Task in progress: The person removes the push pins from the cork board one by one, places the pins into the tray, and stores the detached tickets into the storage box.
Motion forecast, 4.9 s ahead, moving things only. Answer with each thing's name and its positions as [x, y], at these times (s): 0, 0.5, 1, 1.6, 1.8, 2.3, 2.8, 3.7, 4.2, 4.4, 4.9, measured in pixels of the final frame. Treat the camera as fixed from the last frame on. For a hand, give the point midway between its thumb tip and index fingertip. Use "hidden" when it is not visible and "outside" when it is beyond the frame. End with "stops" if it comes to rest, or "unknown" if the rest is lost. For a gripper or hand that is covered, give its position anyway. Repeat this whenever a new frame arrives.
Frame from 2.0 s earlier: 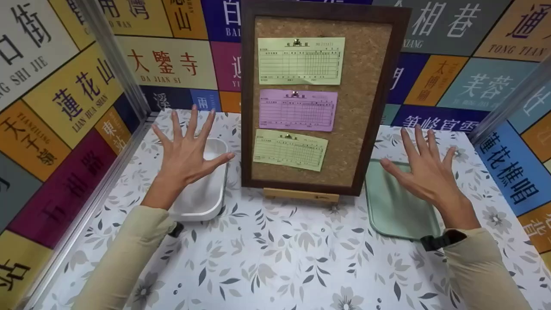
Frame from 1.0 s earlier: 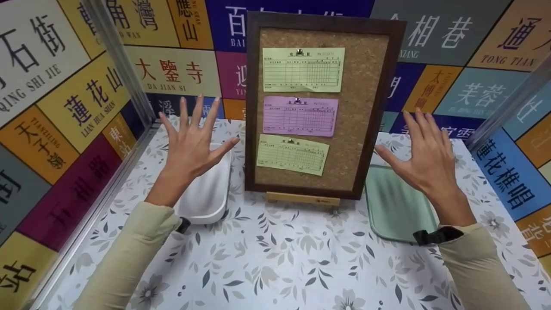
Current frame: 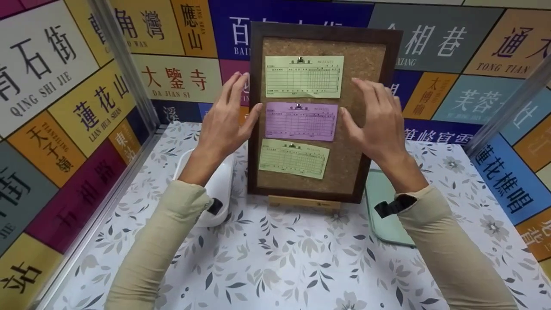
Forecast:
light green paper ticket: [304, 77] [304, 77] [304, 77] [304, 77] [304, 77] [287, 74] [287, 75] [296, 75] [301, 74] [295, 74] [263, 96]
small metal push pin: [300, 59] [300, 59] [300, 59] [300, 59] [300, 59] [300, 60] [301, 60] [306, 69] [358, 87] [378, 104] [408, 145]
left hand: [261, 87] [274, 74] [277, 66] [278, 69] [277, 71] [274, 66] [273, 67] [272, 68] [267, 72] [260, 77] [228, 100]
right hand: [353, 91] [331, 80] [314, 72] [308, 62] [307, 59] [307, 57] [307, 57] [314, 68] [363, 87] [384, 104] [415, 144]

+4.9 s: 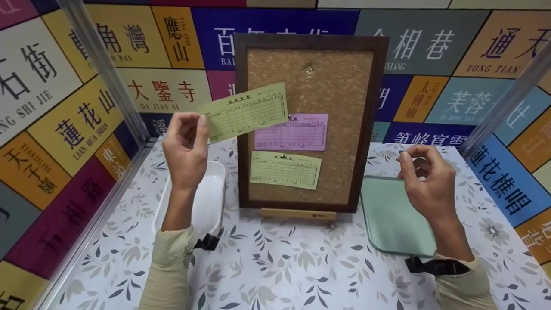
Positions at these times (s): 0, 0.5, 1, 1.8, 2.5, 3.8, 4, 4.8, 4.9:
light green paper ticket: [244, 112] [228, 146] [218, 163] [193, 189] [196, 205] [191, 210] stops
small metal push pin: [400, 152] [404, 169] [396, 178] [387, 196] [385, 209] stops
left hand: [212, 115] [196, 124] [204, 132] [204, 158] [210, 176] [216, 162] [222, 157] [237, 136] [239, 135]
right hand: [408, 152] [410, 168] [403, 177] [393, 195] [391, 206] [391, 204] [393, 198] [384, 174] [382, 172]

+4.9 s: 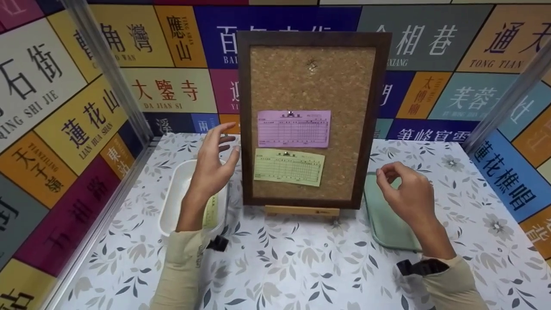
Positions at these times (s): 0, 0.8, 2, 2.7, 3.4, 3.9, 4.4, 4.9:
small metal push pin: [290, 113] [290, 113] [290, 113] [290, 113] [290, 115] [289, 115] [290, 124] [321, 128]
left hand: [243, 132] [261, 130] [268, 122] [267, 124] [266, 124] [266, 126] [264, 128] [260, 130]
right hand: [385, 168] [339, 147] [299, 119] [296, 113] [296, 113] [296, 114] [297, 122] [327, 128]

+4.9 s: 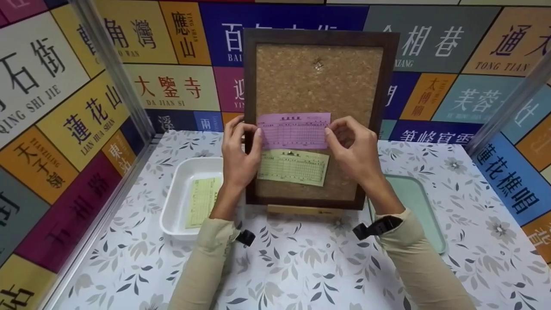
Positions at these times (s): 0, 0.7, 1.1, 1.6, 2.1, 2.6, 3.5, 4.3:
purple paper ticket: [294, 131] [276, 134] [269, 138] [258, 141] [243, 162] [210, 180] [210, 201] [207, 206]
small metal push pin: [326, 128] [385, 158] [401, 172] [402, 184] [403, 198] [402, 205] stops
left hand: [264, 128] [246, 132] [238, 134] [224, 136] [217, 137] [201, 147] [209, 168] [218, 159]
right hand: [333, 128] [390, 157] [405, 170] [408, 183] [409, 198] [407, 205] [405, 204] [406, 189]

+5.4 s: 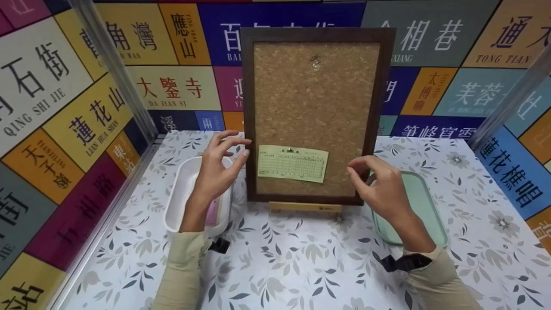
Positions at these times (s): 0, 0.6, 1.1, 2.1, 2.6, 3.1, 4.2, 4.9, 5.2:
small metal push pin: [290, 149] [290, 149] [290, 149] [290, 151] [290, 151] [290, 151] [294, 156] [308, 171] [320, 173]
left hand: [255, 143] [265, 148] [265, 150] [264, 153] [265, 153] [266, 154] [266, 154] [261, 151] [259, 150]
right hand: [354, 165] [315, 162] [303, 152] [296, 148] [295, 149] [294, 149] [300, 154] [315, 168] [327, 171]

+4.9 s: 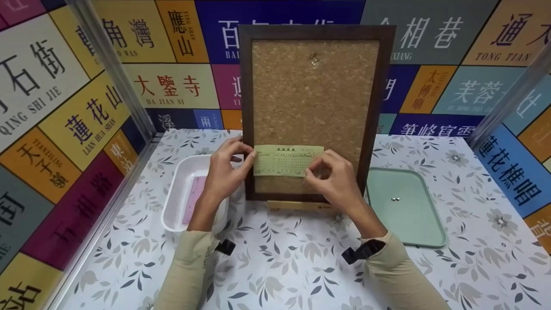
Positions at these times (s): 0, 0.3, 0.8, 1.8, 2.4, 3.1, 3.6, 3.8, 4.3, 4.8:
light green paper ticket: [288, 161] [286, 162] [283, 162] [251, 155] [224, 160] [200, 184] [205, 189] [207, 192] stops
small metal push pin: [307, 170] [319, 172] [338, 173] [395, 172] [400, 170] [400, 173] [402, 181] [402, 186] [401, 198] [401, 199]
left hand: [260, 149] [258, 149] [256, 148] [224, 138] [203, 138] [199, 146] [210, 156] [214, 160] [216, 162] [217, 164]
right hand: [314, 166] [326, 170] [345, 172] [402, 170] [405, 166] [406, 170] [408, 178] [408, 184] [408, 193] [407, 195]

